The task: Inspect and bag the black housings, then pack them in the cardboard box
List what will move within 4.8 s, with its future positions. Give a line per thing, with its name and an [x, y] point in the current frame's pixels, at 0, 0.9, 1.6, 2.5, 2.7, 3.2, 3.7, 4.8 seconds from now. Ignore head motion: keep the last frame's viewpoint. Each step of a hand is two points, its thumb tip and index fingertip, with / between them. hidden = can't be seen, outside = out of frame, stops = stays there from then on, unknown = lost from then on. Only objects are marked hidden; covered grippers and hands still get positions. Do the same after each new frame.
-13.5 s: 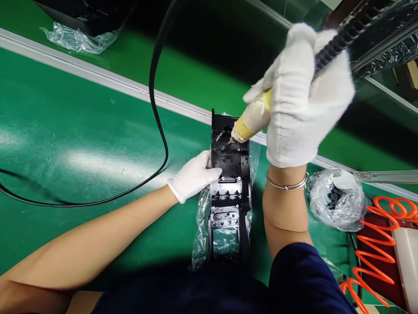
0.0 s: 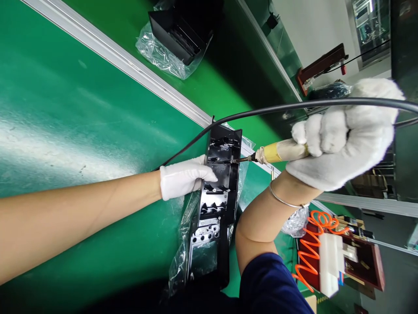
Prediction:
right hand: [370, 99]/[364, 106] [362, 104]/[364, 110] [358, 106]/[360, 111] [351, 105]/[363, 115] [351, 104]/[363, 113] [352, 102]/[362, 108] [358, 94]/[351, 99] [364, 91]/[355, 90]

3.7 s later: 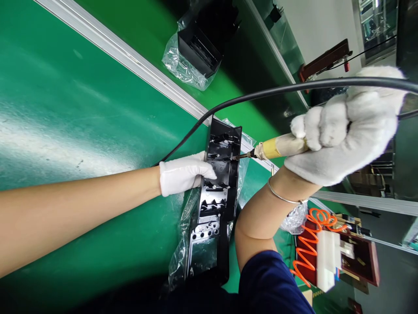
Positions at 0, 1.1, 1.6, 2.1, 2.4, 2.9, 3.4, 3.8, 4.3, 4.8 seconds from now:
right hand: [367, 86]/[358, 92] [374, 83]/[363, 82] [381, 81]/[365, 80] [382, 82]/[359, 86] [379, 84]/[361, 86] [372, 86]/[361, 92] [391, 72]/[357, 92] [390, 74]/[358, 89] [380, 79]/[361, 89] [382, 76]/[359, 88]

